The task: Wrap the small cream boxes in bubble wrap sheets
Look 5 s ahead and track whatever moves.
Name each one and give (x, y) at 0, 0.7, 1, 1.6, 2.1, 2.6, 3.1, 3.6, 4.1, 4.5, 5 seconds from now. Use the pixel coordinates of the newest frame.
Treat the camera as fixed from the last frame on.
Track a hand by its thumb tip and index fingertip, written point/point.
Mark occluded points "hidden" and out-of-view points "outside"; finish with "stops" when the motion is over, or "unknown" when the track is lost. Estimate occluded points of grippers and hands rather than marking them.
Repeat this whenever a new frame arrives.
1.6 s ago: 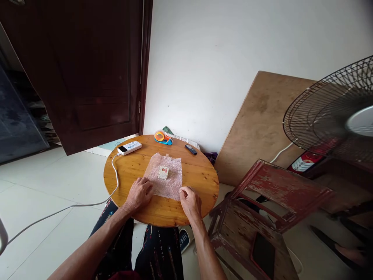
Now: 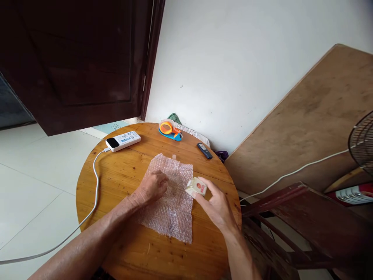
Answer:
small cream box with red logo: (197, 187) (216, 194) stops
pink bubble wrap sheet: (168, 199) (171, 197) (165, 184) (157, 190) (166, 190) (173, 194) (174, 194) (172, 196) (168, 203) (163, 199) (165, 202)
strip of clear tape: (174, 157) (174, 157) (172, 156) (169, 153) (166, 150) (166, 162) (167, 160) (170, 167) (173, 175) (170, 170) (170, 168)
right hand: (195, 191)/(195, 179) (189, 172)/(194, 164) (185, 165)/(187, 157) (167, 183)/(159, 185) (183, 168)/(178, 162) (185, 168)/(186, 173) (188, 167)/(190, 175) (190, 166)/(194, 176) (186, 180)/(181, 169) (184, 184)/(180, 179) (193, 178)/(195, 181)

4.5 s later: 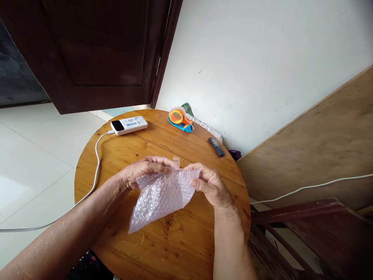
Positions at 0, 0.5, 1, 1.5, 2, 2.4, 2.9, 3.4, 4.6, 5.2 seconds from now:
pink bubble wrap sheet: (163, 194) (165, 198) (166, 205) (162, 213) (161, 212) (161, 212) (160, 210) (161, 210) (162, 203) (162, 202)
strip of clear tape: (176, 163) (176, 160) (173, 161) (179, 173) (182, 179) (183, 181) (181, 182) (180, 180) (180, 170) (181, 171)
left hand: (171, 173)/(177, 170) (168, 172)/(177, 168) (173, 177)/(176, 174) (176, 185)/(182, 183) (177, 182)/(180, 179) (177, 177)/(173, 180) (177, 176)/(172, 178) (176, 175)/(174, 179) (178, 167)/(170, 171) (177, 164)/(169, 170)
right hand: (190, 180)/(185, 173) (202, 175)/(203, 179) (197, 171)/(195, 170) (187, 170)/(180, 165) (186, 177)/(187, 178) (187, 184)/(188, 188) (185, 188)/(186, 193) (184, 183)/(183, 187) (183, 172)/(187, 181) (185, 172)/(188, 181)

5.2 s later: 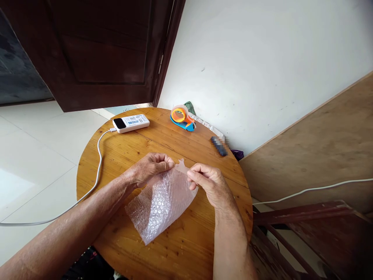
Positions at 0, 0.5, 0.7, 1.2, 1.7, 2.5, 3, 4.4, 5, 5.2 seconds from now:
left hand: (179, 162)/(170, 168) (179, 163)/(170, 169) (179, 161)/(173, 169) (179, 167)/(171, 172) (177, 165)/(170, 169) (175, 161)/(167, 166) (180, 170)/(171, 173) (174, 169)/(168, 171) (171, 166)/(168, 167) (169, 163)/(165, 164)
right hand: (187, 171)/(190, 180) (188, 172)/(192, 181) (187, 173)/(191, 182) (187, 174)/(190, 183) (187, 174)/(190, 183) (188, 173)/(192, 184) (187, 172)/(190, 181) (194, 171)/(194, 181) stops

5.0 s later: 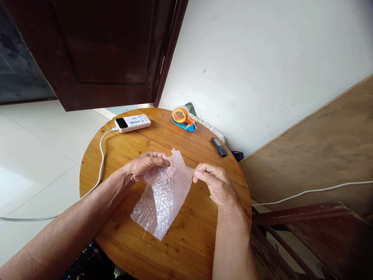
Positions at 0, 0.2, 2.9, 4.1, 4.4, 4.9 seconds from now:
strip of clear tape: (190, 171) (190, 171) (190, 165) (191, 164) (192, 164) (213, 171)
right hand: (195, 171)/(197, 180) (196, 171)/(197, 180) (205, 172)/(205, 181) (210, 171)/(214, 182) (211, 172)/(215, 182) (229, 173)/(231, 185)

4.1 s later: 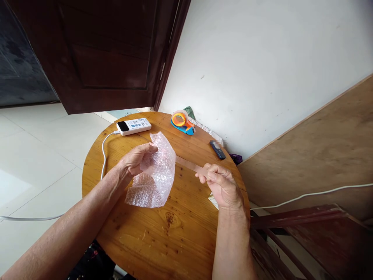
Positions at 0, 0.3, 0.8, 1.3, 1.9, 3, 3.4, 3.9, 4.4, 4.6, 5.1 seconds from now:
strip of clear tape: (190, 166) (191, 166) (211, 172) (210, 171) (204, 169) (203, 173) (196, 168) (193, 165) (190, 165) stops
right hand: (208, 172)/(211, 183) (209, 173)/(212, 183) (225, 174)/(228, 185) (222, 174)/(221, 183) (222, 174)/(220, 179) (217, 177)/(215, 184) (220, 174)/(216, 183) (212, 169)/(206, 171) (204, 169)/(201, 169) (203, 169)/(200, 171) (201, 168)/(200, 174)

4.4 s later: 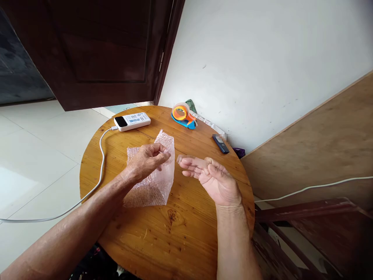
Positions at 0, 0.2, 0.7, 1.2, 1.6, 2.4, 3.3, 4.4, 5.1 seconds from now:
pink bubble wrap sheet: (154, 177) (154, 177) (155, 178) (155, 178) (155, 179) (155, 178) (154, 177) (159, 179) (161, 181)
strip of clear tape: (193, 162) (193, 162) (192, 162) (191, 163) (190, 162) (188, 162) (184, 162) (166, 161) (166, 163)
left hand: (174, 154)/(166, 159) (173, 154)/(168, 159) (173, 157)/(172, 159) (172, 159)/(173, 159) (172, 161)/(174, 160) (174, 164)/(175, 163) (173, 160)/(174, 164) (179, 158)/(174, 165) (180, 161)/(172, 168)
right hand: (209, 165)/(205, 165) (207, 165)/(204, 168) (205, 164)/(204, 170) (204, 164)/(202, 170) (203, 165)/(201, 166) (200, 166)/(200, 174) (196, 164)/(196, 175) (190, 161)/(189, 166) (183, 165)/(184, 171)

